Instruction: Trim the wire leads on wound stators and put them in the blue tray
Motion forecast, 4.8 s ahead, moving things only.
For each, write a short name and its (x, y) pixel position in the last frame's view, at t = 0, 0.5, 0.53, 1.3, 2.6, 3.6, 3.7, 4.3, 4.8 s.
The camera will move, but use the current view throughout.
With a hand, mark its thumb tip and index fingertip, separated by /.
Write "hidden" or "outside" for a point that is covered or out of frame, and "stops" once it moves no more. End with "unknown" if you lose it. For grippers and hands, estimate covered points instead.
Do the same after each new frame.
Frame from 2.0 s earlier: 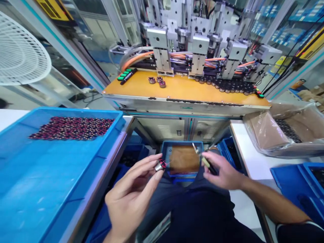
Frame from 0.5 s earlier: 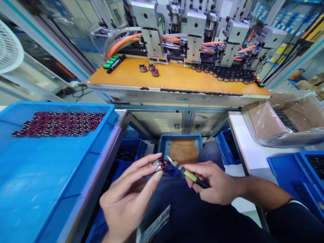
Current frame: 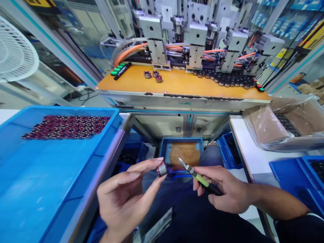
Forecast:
green and black cutting pliers: (200, 179) (193, 184) (193, 184) (191, 184) (185, 78) (183, 79) (186, 78) stops
red wire-wound stator: (161, 169) (164, 171) (164, 171) (161, 173) (65, 191) (72, 144) (82, 144) hidden hidden
red wire-wound stator: (159, 79) (159, 79) (159, 79) (159, 79) (159, 79) (159, 79) (159, 79) (158, 79) (141, 104)
left hand: (161, 178)/(138, 177) (161, 182)/(140, 176) (161, 182)/(140, 176) (159, 184)/(138, 173) (58, 192)/(75, 182) (89, 136)/(86, 136) (85, 133)/(82, 136) (165, 77)/(152, 67) (145, 106)/(125, 94)
right hand: (209, 201)/(187, 173) (205, 211)/(179, 176) (205, 211)/(178, 176) (203, 210)/(175, 184) (186, 82)/(188, 76) (184, 83)/(185, 79) (183, 83)/(186, 81) (184, 84)/(187, 80) (184, 80)/(186, 77)

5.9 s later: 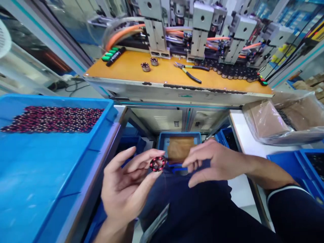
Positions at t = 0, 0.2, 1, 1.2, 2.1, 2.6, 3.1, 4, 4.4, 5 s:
red wire-wound stator: (158, 164) (169, 165) (172, 166) (170, 166) (178, 178) (184, 180) (183, 183) (183, 188) (179, 189) (178, 184)
left hand: (158, 171)/(134, 150) (165, 172)/(150, 150) (172, 172)/(162, 155) (172, 174)/(167, 161) (179, 183)/(179, 171) (183, 190)/(184, 171) (184, 190)/(183, 177) (188, 203)/(187, 177) (177, 208)/(184, 179) (177, 202)/(182, 176)
right hand: (185, 188)/(183, 176) (173, 180)/(179, 163) (183, 161)/(188, 164) (191, 158)/(191, 162) (190, 173)/(197, 170) (179, 169)/(187, 169) (188, 174)/(190, 178) (193, 184)/(196, 190) (203, 182)/(195, 174) (194, 185)/(189, 181)

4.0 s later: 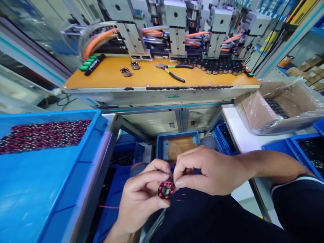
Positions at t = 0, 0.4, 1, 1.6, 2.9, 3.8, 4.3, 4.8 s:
red wire-wound stator: (167, 190) (161, 192) (159, 187) (166, 177) (144, 191) (139, 185) (130, 176) (144, 178)
left hand: (170, 205)/(168, 179) (155, 212)/(165, 182) (157, 205)/(165, 179) (162, 186)/(163, 173) (128, 229)/(126, 204) (117, 191)/(145, 172) (124, 207)/(117, 191) (145, 185)/(159, 175)
right hand: (174, 185)/(177, 190) (181, 183)/(175, 175) (170, 187)/(169, 183) (173, 183)/(172, 181) (160, 180)/(156, 187) (147, 179)/(150, 183) (146, 167)/(143, 173) (149, 181)/(148, 181)

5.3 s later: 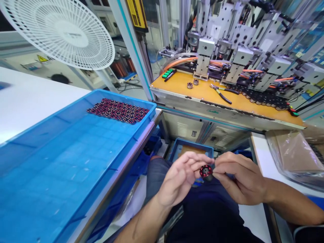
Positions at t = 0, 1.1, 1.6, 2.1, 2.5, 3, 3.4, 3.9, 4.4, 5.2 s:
green and black cutting pliers: (220, 92) (220, 92) (220, 92) (220, 92) (220, 92) (220, 92) (220, 92) (219, 89) (222, 101) (212, 184)
red wire-wound stator: (206, 171) (206, 167) (207, 168) (213, 167) (217, 167) (208, 168) (207, 173) (196, 165) (185, 162) (198, 160)
left hand: (190, 174)/(200, 167) (202, 174)/(198, 170) (202, 172)/(198, 164) (207, 180)/(209, 162) (208, 177)/(217, 165) (204, 175)/(211, 168) (202, 180)/(210, 176) (190, 173)/(196, 171) (181, 170)/(185, 166) (192, 166)/(198, 162)
right hand: (219, 172)/(215, 175) (212, 179)/(215, 178) (214, 180)/(201, 168) (220, 174)/(217, 169) (228, 180)/(223, 176) (247, 167)/(245, 170) (218, 175)/(219, 177) (218, 96)/(222, 91) (223, 112)/(224, 101) (221, 207)/(210, 170)

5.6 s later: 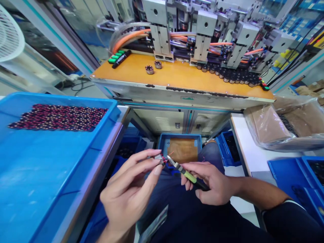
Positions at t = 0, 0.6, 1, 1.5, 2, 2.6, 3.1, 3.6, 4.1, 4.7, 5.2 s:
green and black cutting pliers: (188, 175) (188, 172) (197, 178) (191, 181) (188, 180) (188, 169) (189, 70) (189, 72) (190, 72) (190, 71) (193, 69)
red wire-wound stator: (161, 160) (162, 159) (158, 163) (161, 166) (161, 165) (153, 166) (74, 186) (81, 134) (77, 132) hidden hidden
copper wire-wound stator: (149, 70) (149, 70) (149, 70) (149, 70) (149, 70) (149, 70) (149, 70) (149, 70) (149, 70) (148, 70) (144, 100)
left hand: (158, 168)/(159, 163) (158, 168)/(160, 162) (157, 173)/(135, 181) (158, 178)/(141, 183) (159, 176)/(140, 181) (151, 173)/(142, 165) (57, 188)/(72, 179) (89, 131)/(88, 130) (89, 128)/(82, 124) (155, 62)/(150, 56) (154, 104)/(95, 58)
right hand: (197, 198)/(178, 166) (193, 195)/(176, 170) (207, 204)/(188, 170) (203, 212)/(180, 171) (201, 212)/(173, 178) (198, 187)/(179, 176) (191, 77)/(191, 72) (191, 77)/(192, 73) (190, 77)/(191, 74) (190, 79)/(193, 74) (190, 70)/(191, 64)

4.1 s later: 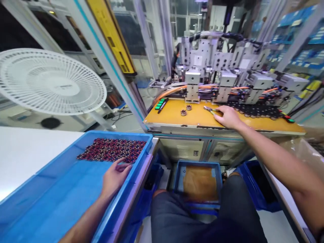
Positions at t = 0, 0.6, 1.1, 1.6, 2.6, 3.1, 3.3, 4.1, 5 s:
green and black cutting pliers: (214, 111) (214, 112) (219, 113) (222, 118) stops
copper wire-wound stator: (183, 113) (182, 114) (192, 148) (199, 166) (216, 213) (216, 213) (224, 217) (228, 220) (228, 228)
left hand: (131, 162)/(126, 158) (189, 109)/(185, 104) (201, 152)/(172, 127) unknown
right hand: (214, 116)/(214, 112) (215, 118)/(217, 113) (217, 114)/(217, 109) (246, 235)/(236, 240) (242, 225)/(231, 210) (254, 234)/(241, 218) (247, 239)/(240, 217) (252, 239)/(252, 234) (242, 212)/(249, 219)

